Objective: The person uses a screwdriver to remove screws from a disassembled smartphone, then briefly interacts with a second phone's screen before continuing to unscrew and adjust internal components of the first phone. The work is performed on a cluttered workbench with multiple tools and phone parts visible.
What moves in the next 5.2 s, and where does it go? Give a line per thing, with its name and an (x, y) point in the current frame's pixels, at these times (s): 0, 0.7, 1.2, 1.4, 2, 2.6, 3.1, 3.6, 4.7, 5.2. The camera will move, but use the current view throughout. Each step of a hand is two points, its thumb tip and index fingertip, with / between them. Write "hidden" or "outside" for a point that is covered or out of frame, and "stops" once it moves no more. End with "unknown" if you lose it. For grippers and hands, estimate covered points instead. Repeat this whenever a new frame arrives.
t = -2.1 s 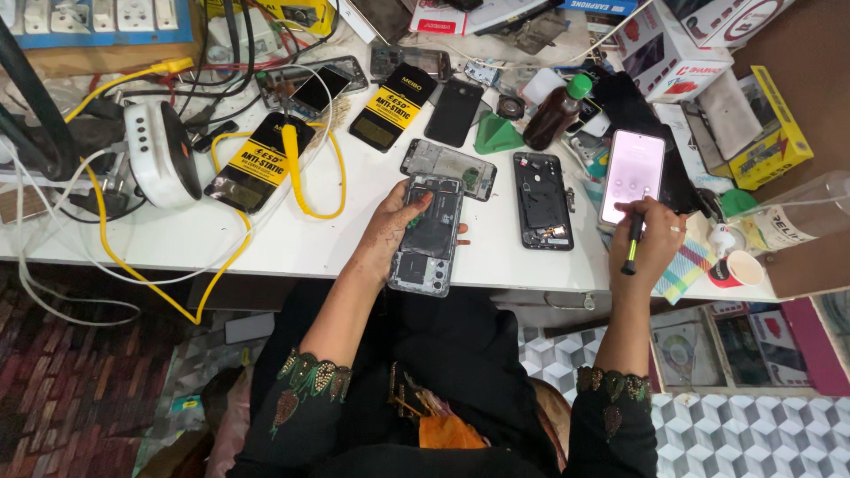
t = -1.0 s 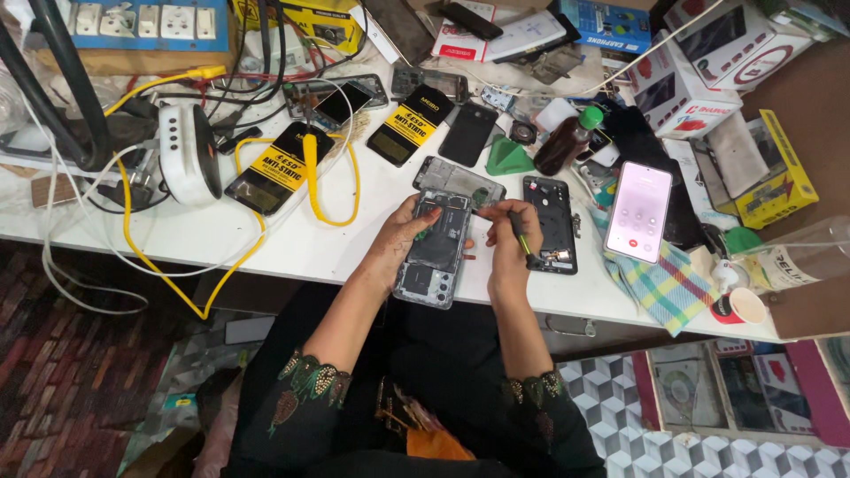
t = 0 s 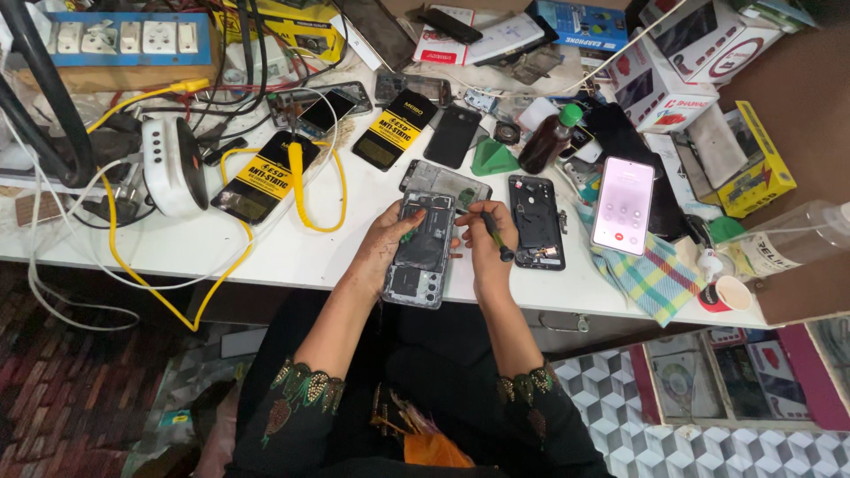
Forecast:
opened grey smartphone with exposed internals: (421, 250) (420, 249) (419, 249) (420, 250) (421, 251) (422, 251) (421, 249) (422, 249) (435, 219) (431, 233)
black and green precision screwdriver: (494, 234) (492, 233) (556, 227) (539, 214) (504, 231) (662, 341) (585, 275) (486, 205) (500, 235) (514, 235)
bare grey phone frame: (446, 185) (446, 185) (446, 185) (446, 185) (446, 185) (446, 185) (446, 185) (425, 178) (414, 171) (414, 171)
left hand: (422, 211)/(432, 206) (423, 209)/(433, 203) (424, 209)/(432, 202) (424, 209)/(433, 205) (424, 208)/(434, 206) (428, 210)/(435, 205) (425, 209)/(435, 205) (425, 208)/(434, 201) (446, 191)/(443, 172) (441, 207)/(439, 188)
right hand: (475, 219)/(471, 210) (474, 217)/(469, 209) (531, 197)/(532, 186) (521, 199)/(518, 192) (498, 223)/(496, 212) (632, 329)/(653, 322) (554, 251)/(569, 256) (479, 197)/(482, 190) (491, 205)/(488, 213) (503, 199)/(501, 208)

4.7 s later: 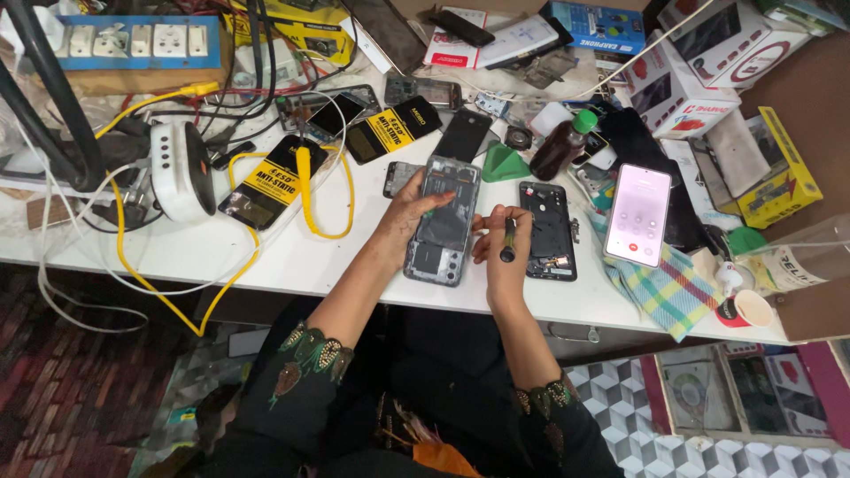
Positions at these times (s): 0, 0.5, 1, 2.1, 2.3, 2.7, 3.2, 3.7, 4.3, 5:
opened grey smartphone with exposed internals: (442, 222) (439, 235) (439, 242) (436, 243) stops
black and green precision screwdriver: (509, 239) (523, 239) (486, 226) (467, 235) (467, 234) (463, 238) (491, 217) (509, 195) (503, 196) (519, 192)
left hand: (454, 193)/(452, 174) (449, 210)/(447, 190) (456, 216)/(447, 189) (449, 218)/(442, 193) (444, 222)/(439, 192) (443, 223)/(437, 191) (447, 218)/(440, 194) (455, 224)/(452, 197) stops
right hand: (500, 208)/(497, 216) (512, 203)/(510, 211) (456, 203)/(469, 191) (437, 221)/(442, 208) (436, 221)/(442, 208) (434, 224)/(438, 209) (459, 201)/(464, 189) (475, 193)/(473, 191) (470, 193)/(471, 192) (486, 189)/(484, 193)

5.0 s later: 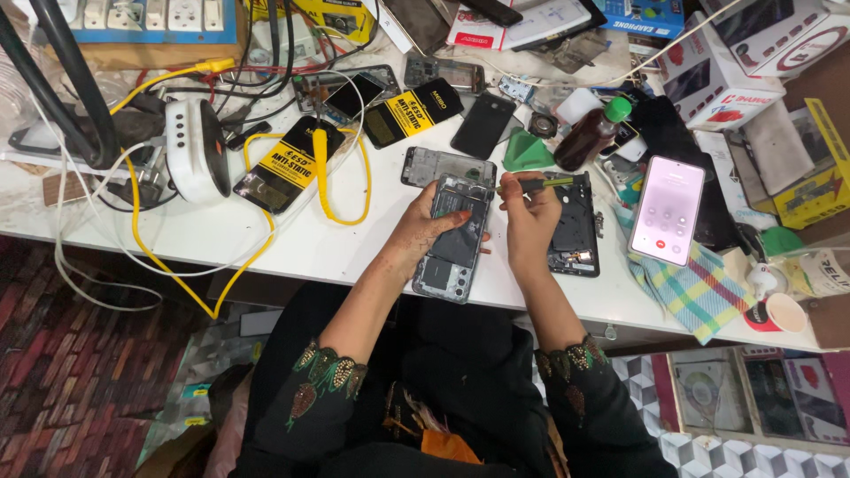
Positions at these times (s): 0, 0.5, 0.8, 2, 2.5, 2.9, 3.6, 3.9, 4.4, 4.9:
opened grey smartphone with exposed internals: (452, 240) (449, 233) (447, 228) stops
black and green precision screwdriver: (542, 183) (545, 186) (512, 212) (487, 308) (539, 275) (524, 264) (483, 280) (480, 274) (495, 274) (489, 276)
left hand: (471, 214)/(467, 187) (461, 200)/(456, 180) (405, 167)/(456, 178) (414, 167)/(456, 176) (411, 166)/(459, 182) (410, 166)/(459, 180) (408, 167)/(455, 180) (409, 164)/(448, 173) (408, 167)/(456, 179) (443, 184)/(447, 178)
right hand: (508, 179)/(504, 184) (512, 175)/(510, 174) (492, 186)/(487, 182) (460, 277)/(460, 277) (526, 251)/(528, 248) (497, 245)/(512, 241) (459, 264)/(466, 261) (457, 259)/(472, 257) (473, 261)/(486, 258) (465, 259)/(479, 256)

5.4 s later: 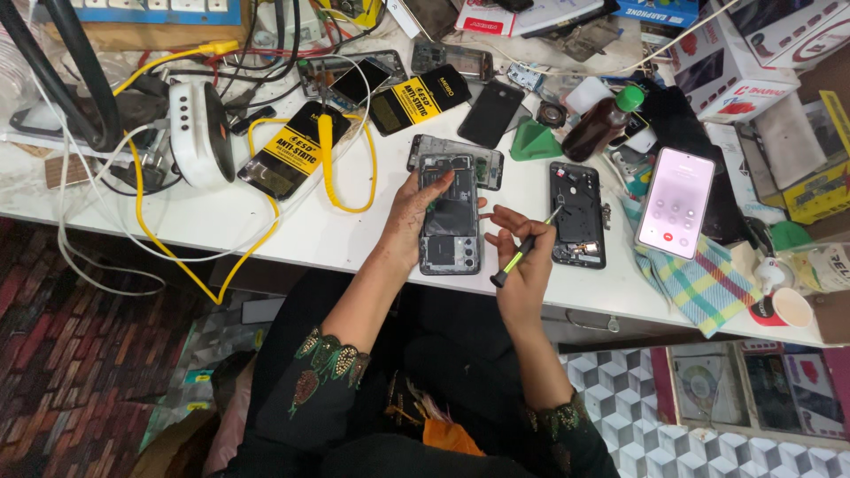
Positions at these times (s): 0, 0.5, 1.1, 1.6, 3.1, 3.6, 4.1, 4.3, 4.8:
opened grey smartphone with exposed internals: (449, 215) (449, 213) (446, 207) (469, 187) (469, 199) (499, 229) (487, 223) (477, 207) (478, 217)
black and green precision screwdriver: (519, 252) (506, 252) (516, 248) (538, 244) (556, 248) (588, 195) (560, 179) (583, 197) (522, 240)
left hand: (451, 172)/(457, 166) (450, 170)/(455, 167) (439, 165)/(448, 157) (437, 164)/(449, 154) (454, 223)/(453, 202) (435, 183)/(490, 205) (493, 224)/(496, 199) (482, 202)/(482, 189) (476, 212)/(481, 194)
right hand: (506, 230)/(516, 230) (486, 229)/(501, 238) (486, 237)/(505, 232) (507, 231)/(535, 217) (512, 231)/(540, 219) (547, 201)/(564, 186) (534, 160)/(537, 165) (596, 171)/(568, 167) (495, 217)/(502, 207)

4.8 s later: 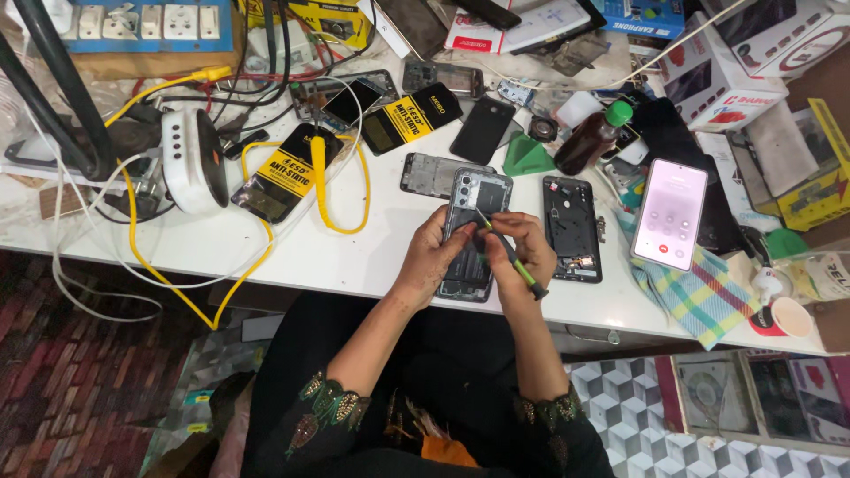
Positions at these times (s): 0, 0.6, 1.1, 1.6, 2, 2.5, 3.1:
black and green precision screwdriver: (515, 260) (515, 260) (519, 262) (521, 265) (531, 268) (522, 271) (523, 269)
right hand: (488, 237)/(495, 227) (489, 240)/(494, 229) (494, 239)/(498, 230) (493, 240)/(497, 230) (509, 243)/(513, 236) (497, 249)/(505, 238) (491, 250)/(494, 236)

